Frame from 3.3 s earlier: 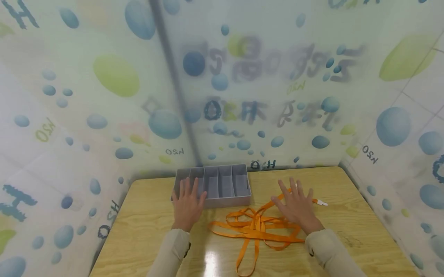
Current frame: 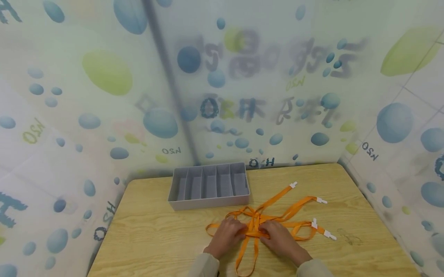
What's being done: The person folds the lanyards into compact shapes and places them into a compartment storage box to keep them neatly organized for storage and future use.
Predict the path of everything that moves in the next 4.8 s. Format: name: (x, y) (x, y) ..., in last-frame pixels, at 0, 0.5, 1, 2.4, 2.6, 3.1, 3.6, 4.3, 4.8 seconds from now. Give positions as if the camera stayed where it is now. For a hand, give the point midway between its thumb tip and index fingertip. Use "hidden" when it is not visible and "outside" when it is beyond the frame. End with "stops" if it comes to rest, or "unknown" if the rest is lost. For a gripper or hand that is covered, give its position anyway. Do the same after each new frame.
orange lanyard with white clip: (253, 233) (253, 233) (252, 232) (250, 221) (249, 222) (249, 220) (252, 220) (248, 213) (247, 217)
left hand: (244, 234) (245, 235) (246, 231) (239, 218) (240, 217) (238, 216) (239, 216) stops
right hand: (255, 236) (254, 236) (253, 235) (250, 230) (248, 231) (249, 230) (253, 226) (248, 213) (245, 210)

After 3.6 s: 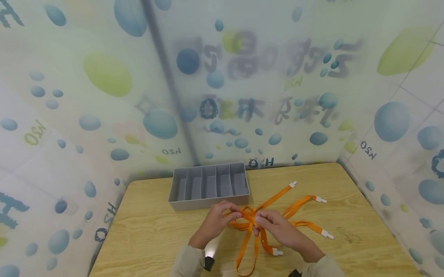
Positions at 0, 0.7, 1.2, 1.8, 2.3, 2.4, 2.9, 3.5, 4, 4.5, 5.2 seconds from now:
orange lanyard with white clip: (251, 219) (248, 212) (246, 215) (247, 216) (248, 217) (248, 216) (249, 216) (248, 216) (245, 219) (238, 213) (235, 209)
left hand: (238, 215) (242, 215) (241, 215) (247, 217) (247, 222) (248, 222) (247, 224) (253, 230) (241, 219) (231, 205) (228, 195)
right hand: (253, 225) (247, 211) (244, 209) (245, 205) (246, 202) (246, 202) (246, 202) (244, 206) (245, 216) (243, 226) (240, 226)

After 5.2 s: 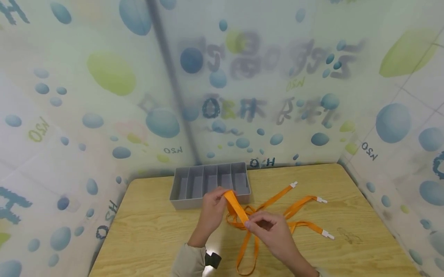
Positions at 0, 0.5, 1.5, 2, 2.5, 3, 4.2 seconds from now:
orange lanyard with white clip: (237, 208) (236, 205) (239, 202) (238, 203) (238, 207) (238, 215) (252, 214)
left hand: (230, 194) (232, 191) (238, 192) (237, 194) (237, 195) (236, 193) (246, 210)
right hand: (242, 224) (240, 219) (232, 210) (233, 216) (233, 221) (231, 227) (244, 213)

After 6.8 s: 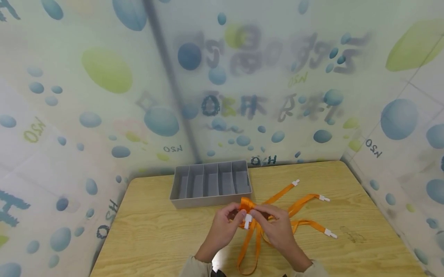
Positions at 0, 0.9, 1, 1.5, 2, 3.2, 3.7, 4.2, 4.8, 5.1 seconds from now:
orange lanyard with white clip: (247, 207) (238, 180) (237, 180) (237, 181) (239, 180) (242, 185) stops
orange lanyard with white clip: (255, 225) (255, 225) (255, 225) (255, 225) (255, 225) (255, 225) (255, 225) (255, 225) (259, 216) (260, 215)
left hand: (244, 211) (233, 184) (233, 184) (232, 184) (233, 181) (236, 182) (238, 185) (250, 203) (255, 215) (256, 217)
right hand: (248, 210) (248, 192) (247, 192) (247, 191) (247, 191) (247, 192) (253, 190) (259, 196) (264, 203) (263, 205)

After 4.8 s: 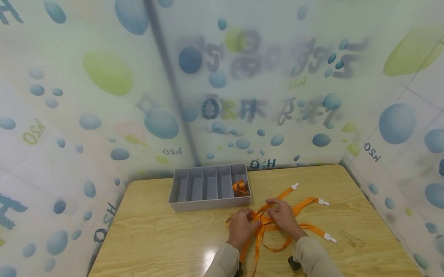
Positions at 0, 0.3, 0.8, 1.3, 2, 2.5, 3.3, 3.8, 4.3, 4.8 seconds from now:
orange lanyard with white clip: (259, 218) (259, 217) (259, 217) (259, 216) (258, 216) (257, 216) (255, 207) (261, 204) (259, 207) (258, 211)
left hand: (255, 219) (255, 221) (254, 222) (255, 222) (251, 221) (251, 219) (251, 210) (254, 208) (254, 215) (254, 212)
right hand: (263, 206) (263, 208) (261, 210) (261, 209) (260, 210) (258, 210) (257, 204) (259, 195) (255, 196) (255, 193)

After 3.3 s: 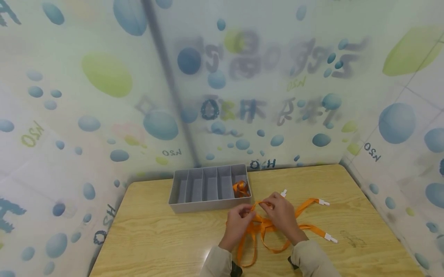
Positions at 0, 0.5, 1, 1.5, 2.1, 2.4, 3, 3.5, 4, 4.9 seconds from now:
orange lanyard with white clip: (255, 208) (261, 205) (260, 208) (259, 211) (258, 215) (258, 215) (256, 214) (252, 219) (248, 220) (246, 219)
left hand: (252, 210) (254, 208) (254, 215) (254, 213) (256, 214) (259, 218) (255, 218) (246, 210) (243, 201) (243, 200)
right hand: (257, 204) (260, 196) (256, 196) (255, 193) (253, 194) (252, 196) (250, 204) (251, 217) (248, 232) (247, 229)

